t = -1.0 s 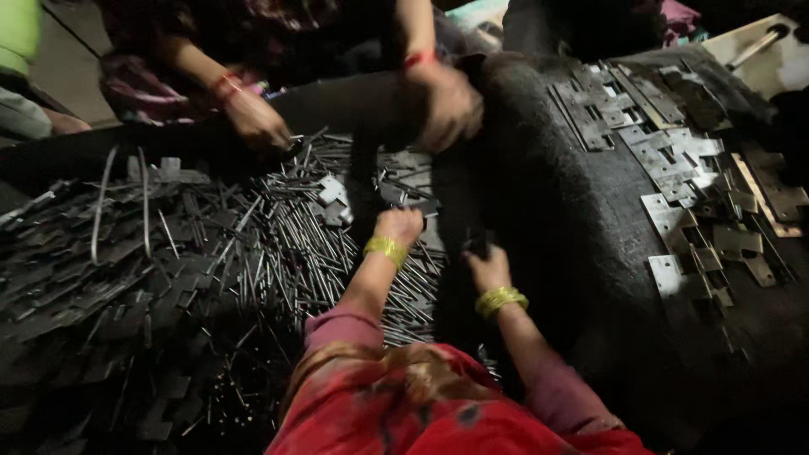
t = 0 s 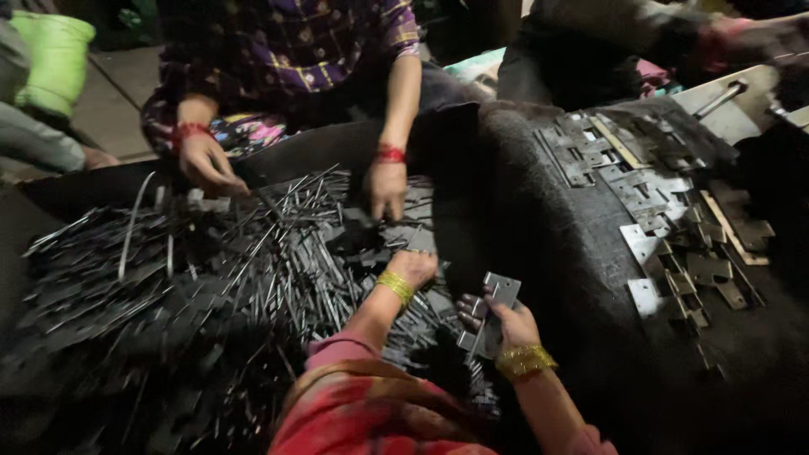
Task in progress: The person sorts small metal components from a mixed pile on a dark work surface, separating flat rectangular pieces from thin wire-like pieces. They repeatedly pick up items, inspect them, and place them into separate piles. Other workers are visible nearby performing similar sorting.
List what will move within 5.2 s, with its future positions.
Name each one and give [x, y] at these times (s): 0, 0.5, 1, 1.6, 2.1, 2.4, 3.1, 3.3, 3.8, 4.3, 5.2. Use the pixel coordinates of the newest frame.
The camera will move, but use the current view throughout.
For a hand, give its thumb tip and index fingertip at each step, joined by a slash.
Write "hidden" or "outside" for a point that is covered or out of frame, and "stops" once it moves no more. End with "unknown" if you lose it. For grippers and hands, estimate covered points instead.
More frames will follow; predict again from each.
steel hinge: [489, 315] [462, 421] outside [455, 447] outside outside [640, 257] [660, 229] [655, 276] stops
steel hinge: hidden hidden hidden hidden hidden hidden hidden hidden hidden [446, 292] [449, 407]
shiny notched hinge leaf: hidden [346, 334] [346, 334] [366, 350] [351, 345] [351, 345] [351, 345] [351, 345] [351, 345] [351, 345] hidden
left hand: [434, 258]/[433, 256] [278, 415]/[297, 398] [351, 366]/[353, 356] [338, 332]/[338, 330] [388, 447]/[363, 421] outside [194, 403]/[194, 396] [196, 407]/[195, 390] [250, 413]/[228, 389] [334, 355]/[316, 352] [345, 404]/[341, 387]
right hand: [492, 296]/[487, 289] [472, 343]/[454, 332] [475, 403]/[462, 390] [452, 382]/[440, 370] [414, 405]/[407, 398] outside/[348, 429] [582, 237]/[625, 223] [589, 216]/[626, 206] outside/[350, 390] [435, 293]/[438, 288] [445, 374]/[448, 369]

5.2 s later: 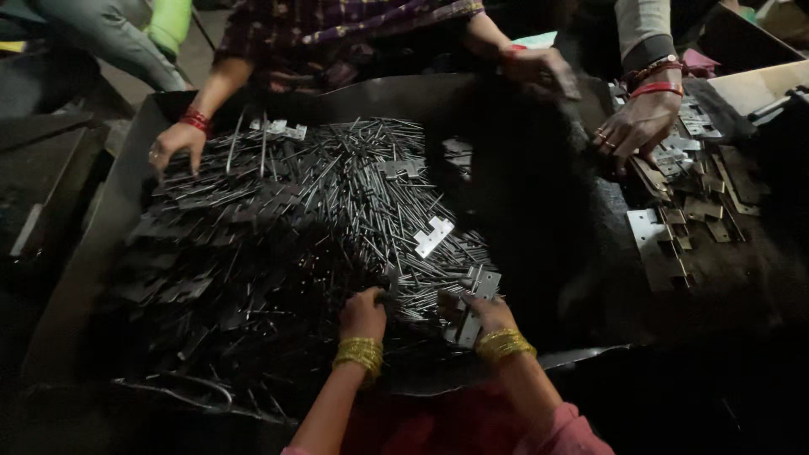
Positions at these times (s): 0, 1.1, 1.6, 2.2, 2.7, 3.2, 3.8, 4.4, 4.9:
steel hinge: [470, 306] [385, 346] [533, 229] [645, 184] stops
steel hinge: hidden hidden hidden [564, 200] [505, 234] [511, 264] [517, 299] [506, 299] [508, 298]
left hand: [383, 304]/[380, 293] [372, 360]/[373, 343] [289, 284]/[279, 266] [348, 255]/[343, 256] [392, 288]/[394, 275] [429, 247]/[434, 241] [446, 256]/[444, 255] [441, 255]/[441, 244] [439, 261]/[441, 254]
right hand: [468, 294]/[471, 294] [407, 342]/[407, 314] [542, 253]/[548, 241] [548, 200]/[553, 210] [486, 232]/[478, 237] [497, 252]/[498, 246] [524, 277]/[515, 278] [503, 294]/[500, 283] [506, 291]/[499, 287]

